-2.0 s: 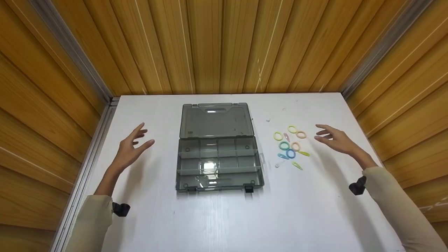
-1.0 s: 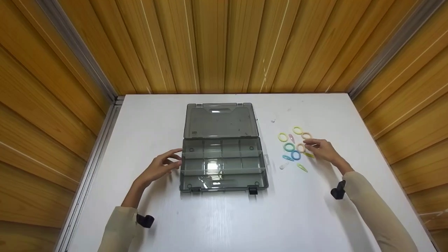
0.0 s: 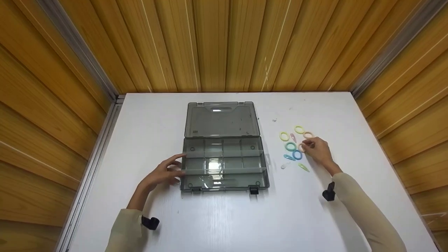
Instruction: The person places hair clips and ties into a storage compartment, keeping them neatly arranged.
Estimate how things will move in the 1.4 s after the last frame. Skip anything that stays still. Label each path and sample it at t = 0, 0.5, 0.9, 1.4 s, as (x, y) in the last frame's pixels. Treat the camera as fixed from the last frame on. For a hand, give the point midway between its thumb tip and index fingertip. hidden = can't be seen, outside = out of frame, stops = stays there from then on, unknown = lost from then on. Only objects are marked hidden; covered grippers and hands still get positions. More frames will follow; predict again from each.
pale peach hair tie: (302, 148) (303, 147) (293, 145) (262, 143)
right hand: (307, 146) (310, 145) (300, 142) (268, 141)

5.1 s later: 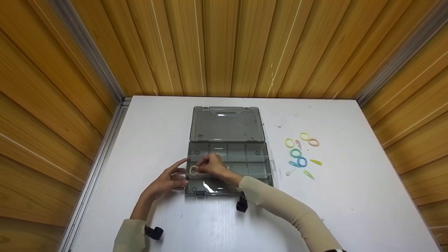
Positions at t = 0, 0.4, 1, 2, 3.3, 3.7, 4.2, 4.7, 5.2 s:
right hand: (200, 171) (200, 171) (207, 166) (281, 144) (313, 148) (309, 156) (306, 158) (308, 160) (310, 156)

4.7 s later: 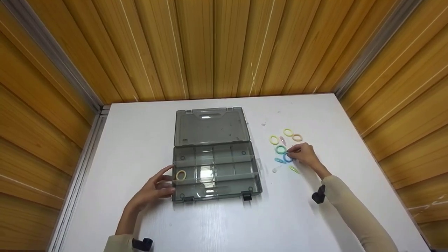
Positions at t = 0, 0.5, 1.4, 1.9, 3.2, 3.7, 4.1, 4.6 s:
blue hair tie: (288, 157) (290, 154) (264, 148) (244, 152) (212, 168) (203, 173) (198, 173) (192, 175)
right hand: (293, 155) (295, 151) (272, 147) (253, 153) (220, 169) (211, 173) (204, 174) (199, 174)

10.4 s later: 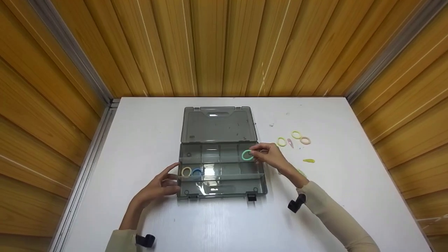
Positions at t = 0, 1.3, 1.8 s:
mint green hair tie: (248, 155) (218, 169) (212, 171)
right hand: (254, 153) (225, 170) (218, 172)

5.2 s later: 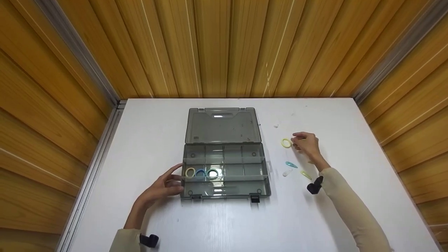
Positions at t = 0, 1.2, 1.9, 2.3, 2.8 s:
yellow hair tie: (286, 143) (285, 148) (283, 143) (267, 146) (242, 161)
right hand: (296, 139) (292, 147) (290, 141) (274, 145) (249, 160)

